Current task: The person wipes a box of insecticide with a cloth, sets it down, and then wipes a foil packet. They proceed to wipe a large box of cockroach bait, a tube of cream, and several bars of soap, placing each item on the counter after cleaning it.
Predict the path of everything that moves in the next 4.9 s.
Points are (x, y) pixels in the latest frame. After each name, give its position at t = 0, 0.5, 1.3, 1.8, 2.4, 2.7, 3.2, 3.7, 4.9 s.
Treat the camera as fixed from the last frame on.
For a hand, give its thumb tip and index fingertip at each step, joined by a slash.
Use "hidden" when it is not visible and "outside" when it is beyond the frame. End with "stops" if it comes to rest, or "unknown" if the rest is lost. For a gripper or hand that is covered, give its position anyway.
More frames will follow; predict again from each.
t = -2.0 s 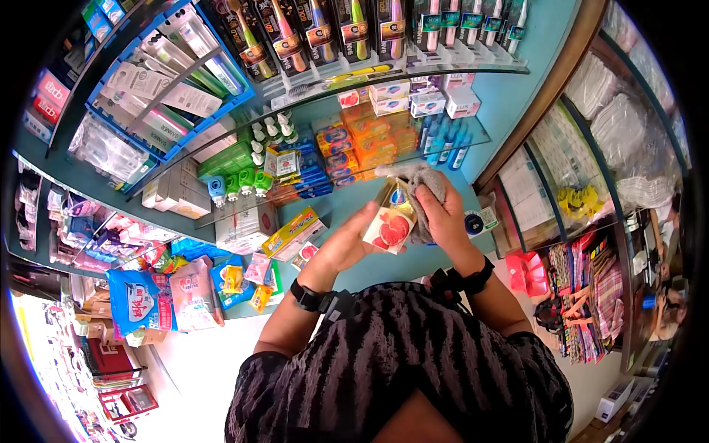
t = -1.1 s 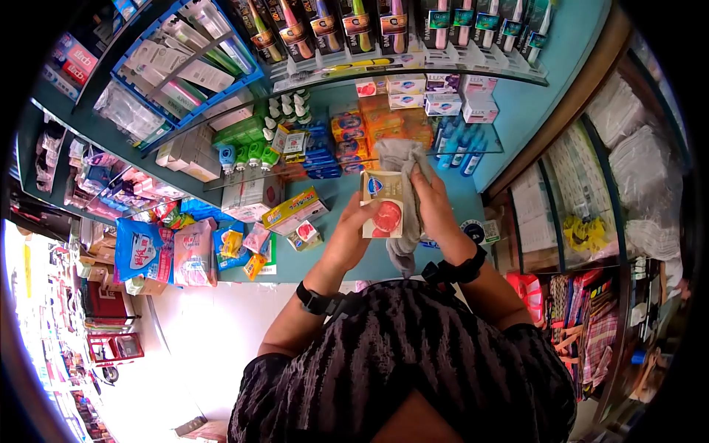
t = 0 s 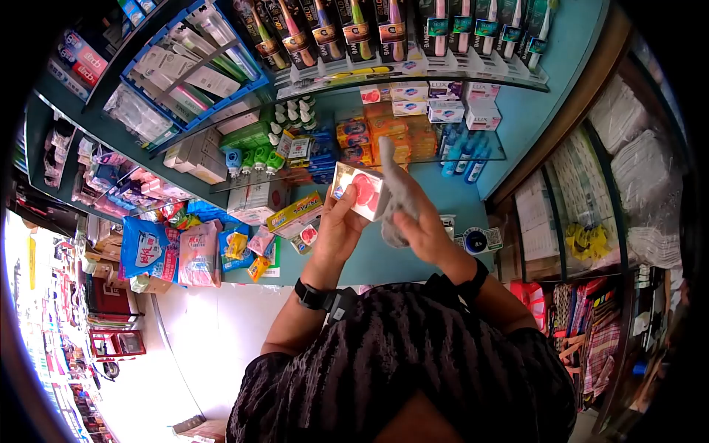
grey cloth: (397, 194) (407, 208) (384, 214) (378, 250) (402, 239) (396, 238) (396, 220) (469, 221) (506, 231)
grapefruit soap box: (359, 192) (381, 206) (359, 211) (312, 214) (297, 236) (301, 233) hidden hidden hidden
left hand: (353, 187)/(356, 169) (362, 192)/(378, 181) (355, 206)/(356, 182) (320, 220)/(298, 200) (301, 244)/(296, 229) (301, 239)/(298, 223) (320, 194)/(318, 176) (364, 113)/(355, 99) (376, 104)/(367, 96)
right hand: (391, 211)/(391, 169) (412, 180)/(401, 164) (382, 189)/(376, 180) (373, 237)/(369, 234) (416, 214)/(408, 215) (411, 208)/(405, 206) (417, 195)/(410, 193) (500, 202)/(490, 197) (527, 218)/(519, 211)

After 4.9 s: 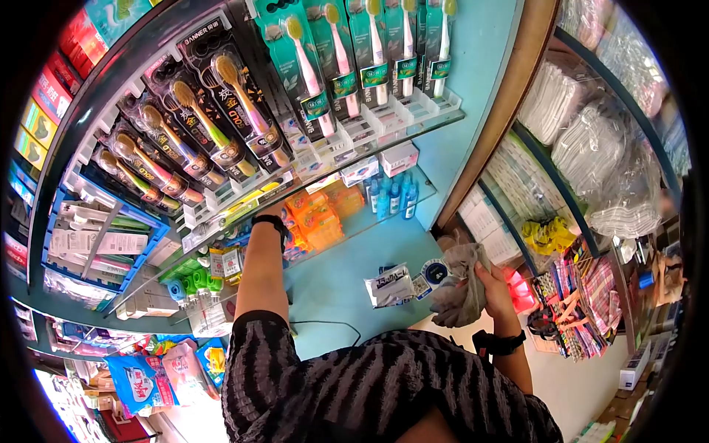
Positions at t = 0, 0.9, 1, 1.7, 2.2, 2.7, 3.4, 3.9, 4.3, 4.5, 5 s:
grey cloth: (460, 285) (376, 253) (360, 267) (355, 326) (350, 336) (338, 312) (317, 340) (310, 330) (332, 338) (325, 345) (338, 341)
grapefruit soap box: hidden (355, 274) (351, 282) (318, 340) (309, 348) (311, 345) (281, 319) (274, 326) (281, 331) (278, 332) (295, 337)
left hand: (287, 186)/(276, 178) (352, 275)/(348, 254) (361, 287)/(353, 258) (316, 336)/(311, 307) (292, 334)/(304, 316) (333, 344)/(298, 317) (293, 334)/(288, 298) (273, 320)/(309, 297) (276, 322)/(300, 304) (270, 323)/(295, 303) (271, 320)/(306, 309)
right hand: (478, 263)/(467, 257) (384, 266)/(373, 247) (369, 277)/(355, 258) (343, 316)/(343, 301) (339, 310)/(327, 299) (333, 300)/(322, 289) (309, 348)/(300, 313) (311, 345)/(301, 308) (322, 327)/(318, 307) (316, 340)/(305, 315) (322, 333)/(319, 315)

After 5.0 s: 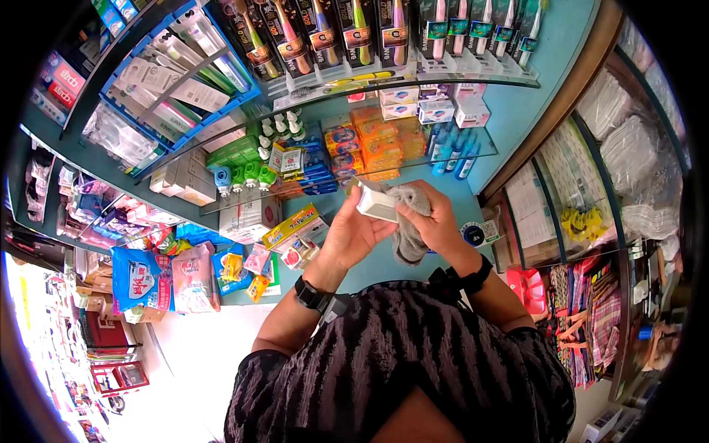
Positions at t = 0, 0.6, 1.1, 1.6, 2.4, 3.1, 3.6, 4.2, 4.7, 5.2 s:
grey cloth: (410, 221) (423, 214) (399, 222) (396, 244) (424, 238) (408, 209) (389, 219) (413, 205) (431, 206) (469, 216)
grapefruit soap box: (374, 200) (396, 191) (375, 195) (332, 191) (294, 245) stops
left hand: (349, 185)/(384, 188) (367, 198)/(382, 194) (363, 195)/(380, 189) (315, 192)/(340, 191) (285, 253)/(285, 249) (362, 236)/(360, 218) (368, 184)/(379, 180) (407, 179)/(404, 180) (412, 159)/(406, 162) (345, 122)/(343, 111)
right hand: (398, 208)/(399, 191) (411, 201)/(412, 169) (391, 212)/(401, 169) (387, 240)/(381, 220) (429, 212)/(429, 204) (429, 180)/(419, 172) (430, 195)/(434, 181) (429, 204)/(419, 201) (450, 193)/(431, 189) (499, 213)/(481, 203)

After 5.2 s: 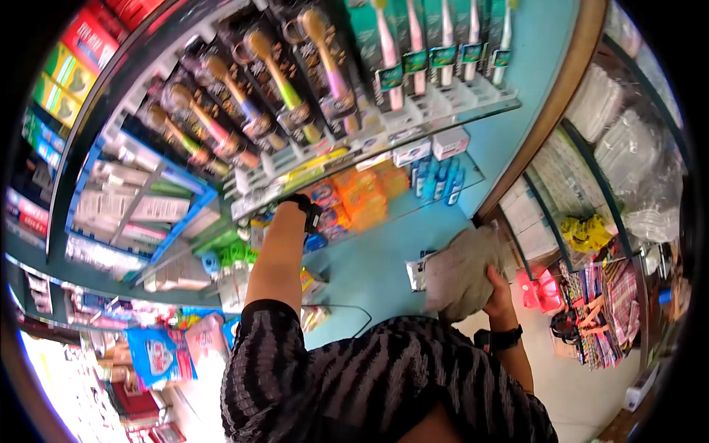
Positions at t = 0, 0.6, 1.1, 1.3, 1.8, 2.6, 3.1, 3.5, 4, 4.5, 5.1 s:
grey cloth: (462, 272) (473, 273) (433, 221) (373, 230) (407, 248) (424, 232) (406, 233) (429, 220) (409, 240) (418, 230) (391, 238)
grapefruit soap box: hidden hidden (365, 226) (367, 235) (374, 262) (389, 261) (371, 248) (400, 267) (368, 257) (388, 269) (364, 262)
left hand: (318, 182)/(313, 170) (318, 179)/(311, 165) (365, 239)/(352, 220) (386, 271)/(374, 246) (375, 276)/(361, 256) (379, 272)/(378, 248) (369, 266)/(371, 243) (392, 279)/(388, 258) (346, 256)/(373, 242) (366, 261)/(383, 251) (350, 261)/(354, 237)
right hand: (492, 265)/(473, 253) (499, 267)/(482, 257) (431, 254)/(427, 230) (380, 260)/(386, 225) (413, 228)/(403, 220) (430, 229)/(420, 217) (393, 265)/(404, 227) (421, 232)/(422, 211) (395, 275)/(394, 233) (409, 238)/(406, 222) (381, 271)/(374, 252)

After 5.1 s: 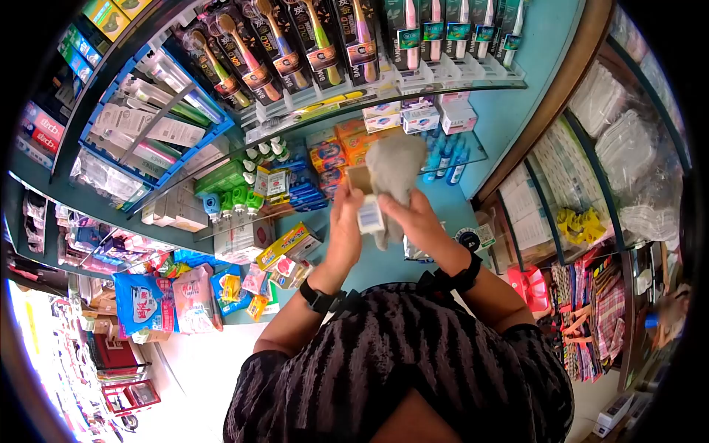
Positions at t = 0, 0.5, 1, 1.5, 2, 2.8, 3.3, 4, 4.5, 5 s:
grey cloth: (394, 174) (378, 187) (401, 209) (436, 217) (406, 211) (353, 178) (349, 152) (323, 150) (320, 150) (312, 158)
grapefruit soap box: (364, 199) (337, 187) (349, 212) (277, 263) (280, 265) (273, 267) stops
left hand: (352, 190)/(359, 174) (329, 184)/(344, 173) (333, 209)/(348, 197) (283, 261)/(269, 247) (283, 263)/(271, 245) (319, 195)/(312, 182) (312, 180)/(308, 176) (312, 183)/(308, 177) (311, 181)/(306, 176) (313, 183)/(293, 170)
right hand: (381, 200)/(376, 188) (372, 217)/(373, 189) (404, 188)/(401, 177) (449, 189)/(442, 183) (408, 180)/(409, 171) (341, 179)/(339, 155) (329, 144)/(328, 125) (299, 146)/(287, 133) (301, 150)/(288, 137) (314, 181)/(302, 172)

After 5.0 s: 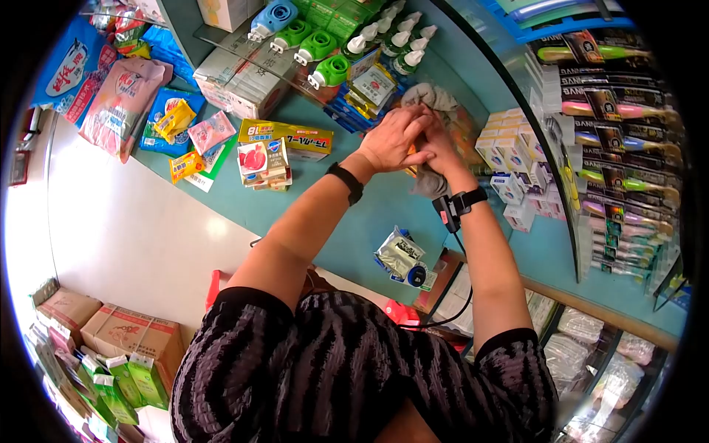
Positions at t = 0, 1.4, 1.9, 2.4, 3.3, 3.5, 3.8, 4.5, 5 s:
grey cloth: (436, 116) (489, 230) (478, 198) stops
bunch of yellow and silver packets: (372, 85) (372, 85) (372, 85) (382, 92) (390, 92) (390, 92) (379, 161) (307, 202) (312, 219)
left hand: (431, 153)/(430, 117) (412, 144)/(422, 121) (375, 92)/(366, 67) (392, 121)/(388, 88) (378, 110)/(390, 89) (378, 105)/(390, 83) (368, 166)/(371, 141) (302, 205)/(301, 188) (296, 211)/(297, 193)
right hand: (410, 132)/(409, 110) (473, 240)/(491, 222) (460, 214)/(475, 189) stops

